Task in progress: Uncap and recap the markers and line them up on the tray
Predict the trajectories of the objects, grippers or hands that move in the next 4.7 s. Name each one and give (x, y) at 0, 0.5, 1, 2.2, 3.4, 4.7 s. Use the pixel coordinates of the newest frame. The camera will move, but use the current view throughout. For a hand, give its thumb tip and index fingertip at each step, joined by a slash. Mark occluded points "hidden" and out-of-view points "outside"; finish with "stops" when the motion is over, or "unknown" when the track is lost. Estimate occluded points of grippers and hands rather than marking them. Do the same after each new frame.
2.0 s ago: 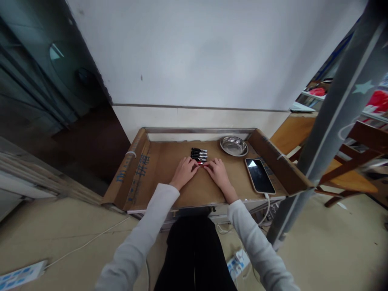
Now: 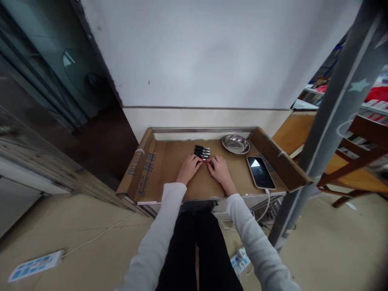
red marker: (204, 160) (204, 156) (205, 156) (184, 154) stops
left hand: (201, 163)/(202, 162) (202, 158)/(205, 157) (204, 160)/(206, 156) (187, 154)/(189, 153) (201, 161)/(202, 160) (202, 159)/(203, 156)
right hand: (209, 163)/(209, 162) (209, 160)/(207, 159) (211, 158)/(210, 157) (212, 160)/(209, 158) (207, 161)/(207, 160) (206, 165)/(206, 149)

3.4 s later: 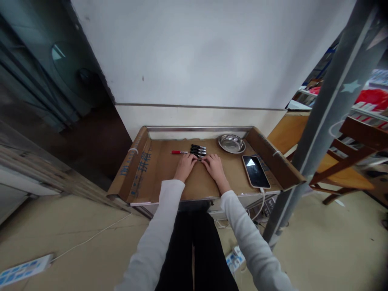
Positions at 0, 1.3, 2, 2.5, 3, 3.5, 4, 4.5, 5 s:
black marker: (198, 158) (197, 155) (183, 155) (180, 154) stops
black marker: (198, 152) (198, 152) (198, 152) (198, 152) (198, 152) (199, 154) (200, 158) (197, 157) (180, 158)
left hand: (196, 161)/(198, 160) (198, 158)/(199, 156) (186, 157)/(187, 153) (195, 157)/(196, 156) (199, 158)/(200, 158) (198, 157)/(202, 152) (201, 160)/(200, 158) (200, 160)/(200, 158) (183, 160)/(184, 157)
right hand: (203, 161)/(203, 160) (202, 165)/(202, 149) (208, 161)/(206, 155) (206, 160)/(206, 158) (207, 158)/(206, 158) (206, 159)/(204, 158) (210, 159)/(210, 159) (209, 159)/(207, 158) (209, 161)/(205, 154)

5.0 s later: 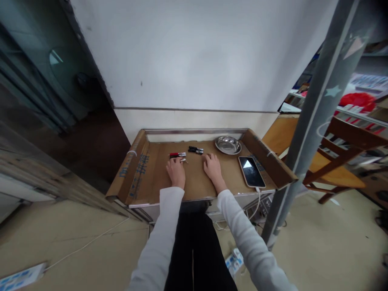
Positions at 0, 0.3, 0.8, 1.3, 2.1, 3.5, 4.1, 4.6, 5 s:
black marker: (196, 151) (196, 151) (196, 151) (196, 151) (196, 151) (177, 158) stops
left hand: (181, 162)/(182, 159) (179, 161)/(182, 156) (191, 161)/(193, 161) (195, 160)/(196, 160) (195, 156)/(200, 149) (179, 161)/(180, 157) (191, 158)/(191, 158) (196, 158)/(196, 157) (197, 156)/(200, 153)

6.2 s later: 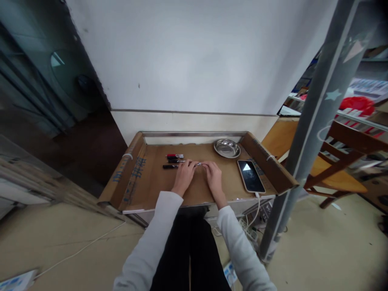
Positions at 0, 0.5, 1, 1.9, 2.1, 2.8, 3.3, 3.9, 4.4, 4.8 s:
black marker: (196, 163) (196, 163) (186, 164) (176, 164) (176, 164) (188, 170) (197, 158) stops
left hand: (196, 167)/(198, 163) (197, 167)/(199, 163) (190, 167)/(191, 162) (187, 174)/(190, 172) (184, 174)/(188, 172) (181, 172)/(184, 168) (199, 155)/(200, 148) (192, 156)/(191, 154) (189, 163)/(191, 161) (194, 163)/(193, 162)
right hand: (206, 166)/(201, 165) (209, 165)/(203, 163) (199, 172)/(203, 154) (201, 170)/(198, 164) (202, 170)/(198, 164) (199, 162)/(196, 161) (197, 158)/(195, 157) (200, 160)/(196, 158) (198, 167)/(196, 163) (201, 163)/(200, 162)

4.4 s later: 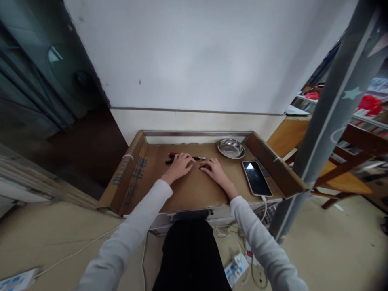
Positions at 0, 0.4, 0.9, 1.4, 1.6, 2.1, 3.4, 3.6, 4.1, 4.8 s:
black marker: (178, 162) (178, 162) (178, 162) (178, 162) (178, 162) (178, 162) (178, 162) (178, 162) (181, 160) (197, 160)
black marker: (171, 162) (171, 162) (176, 162) (179, 166) (186, 160) (192, 157) (198, 161) stops
left hand: (192, 165)/(195, 163) (197, 164)/(197, 163) (185, 158)/(184, 157) (176, 168)/(176, 168) (186, 162)/(185, 157) (188, 154)/(185, 151) (197, 165)/(196, 162) (196, 162)/(195, 161) (178, 162)/(178, 159) (200, 162)/(200, 154)
right hand: (202, 168)/(199, 164) (205, 164)/(204, 163) (204, 159)/(204, 158) (197, 160)/(194, 159) (194, 160)/(190, 160) (199, 163)/(196, 159) (201, 165)/(201, 163) (202, 162)/(202, 161) (205, 163)/(202, 162) (195, 161)/(191, 163)

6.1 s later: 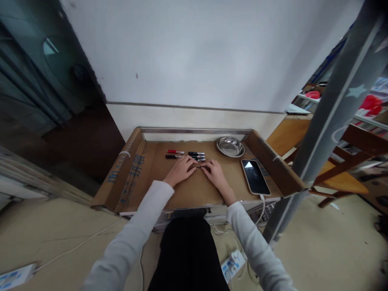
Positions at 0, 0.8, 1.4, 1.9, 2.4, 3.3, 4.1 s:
black marker: (173, 157) (174, 157) (192, 162) (188, 156) (196, 164) stops
left hand: (195, 168)/(197, 164) (174, 158)/(175, 152) (195, 166)/(193, 155) (181, 151)/(179, 149) (192, 168)/(193, 165) (203, 166)/(204, 161) (200, 165)/(200, 164)
right hand: (203, 168)/(200, 166) (204, 167)/(202, 167) (198, 162)/(195, 161) (204, 164)/(199, 161) (212, 162)/(211, 155) (202, 160)/(200, 154) (204, 161)/(205, 152)

